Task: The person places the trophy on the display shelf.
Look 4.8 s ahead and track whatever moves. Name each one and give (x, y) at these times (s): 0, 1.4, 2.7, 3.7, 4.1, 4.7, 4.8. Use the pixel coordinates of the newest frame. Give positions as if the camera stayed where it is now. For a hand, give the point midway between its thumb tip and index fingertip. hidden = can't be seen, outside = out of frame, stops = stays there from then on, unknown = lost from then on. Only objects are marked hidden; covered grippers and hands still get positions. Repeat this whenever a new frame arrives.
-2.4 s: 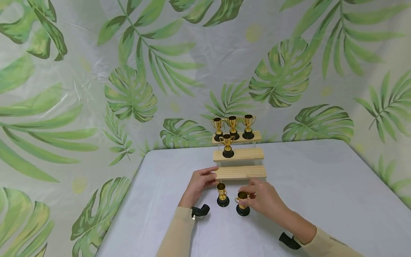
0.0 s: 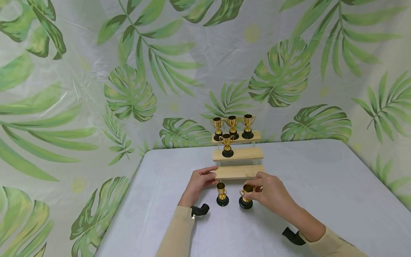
small gold trophy with black base: (247, 197) (250, 185) (249, 177) (249, 168) (248, 163) (248, 156) (248, 154)
right hand: (246, 189) (250, 178) (249, 170) (249, 161) (248, 156) (247, 148) (247, 147)

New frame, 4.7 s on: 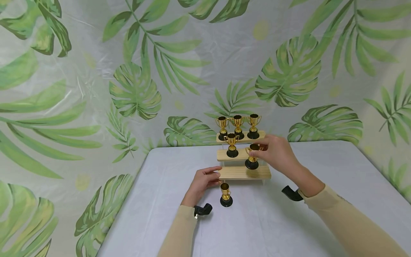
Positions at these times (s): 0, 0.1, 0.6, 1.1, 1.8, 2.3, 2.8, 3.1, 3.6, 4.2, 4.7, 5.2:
small gold trophy with black base: (253, 157) (253, 155) (252, 151) (251, 146) stops
right hand: (253, 149) (253, 147) (252, 143) (251, 138) (248, 137) (248, 136) (248, 136) (248, 137) (250, 136) (253, 134) (255, 141) (254, 149)

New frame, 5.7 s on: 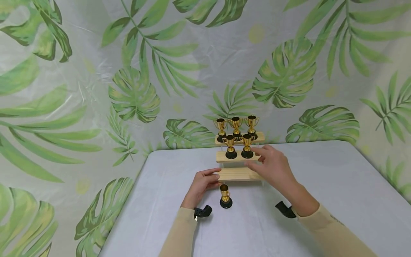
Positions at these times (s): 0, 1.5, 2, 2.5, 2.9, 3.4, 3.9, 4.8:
right hand: (249, 157) (234, 181) (228, 186) (225, 187) (224, 190) stops

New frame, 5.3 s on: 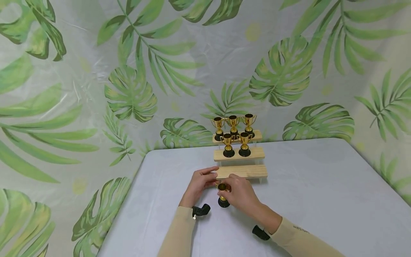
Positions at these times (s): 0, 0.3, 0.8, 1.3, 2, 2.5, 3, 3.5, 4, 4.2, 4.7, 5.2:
small gold trophy with black base: (223, 196) (223, 195) (224, 196) (226, 194) (229, 189) (230, 187) (230, 186) (231, 185) (233, 186) (234, 186) (238, 183) (239, 179)
right hand: (221, 190) (221, 191) (223, 191) (224, 187) (229, 181) (230, 180) (230, 180) (230, 179) (232, 180) (233, 179) (237, 177) (238, 173)

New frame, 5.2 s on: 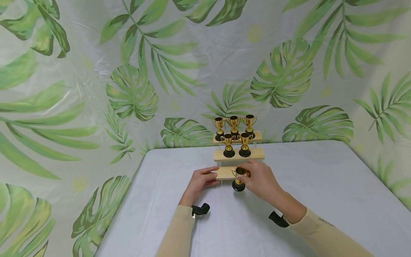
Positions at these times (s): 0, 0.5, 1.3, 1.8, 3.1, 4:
small gold trophy with black base: (240, 179) (241, 175) (240, 169) (239, 165) stops
right hand: (238, 173) (239, 168) (239, 162) (239, 158) stops

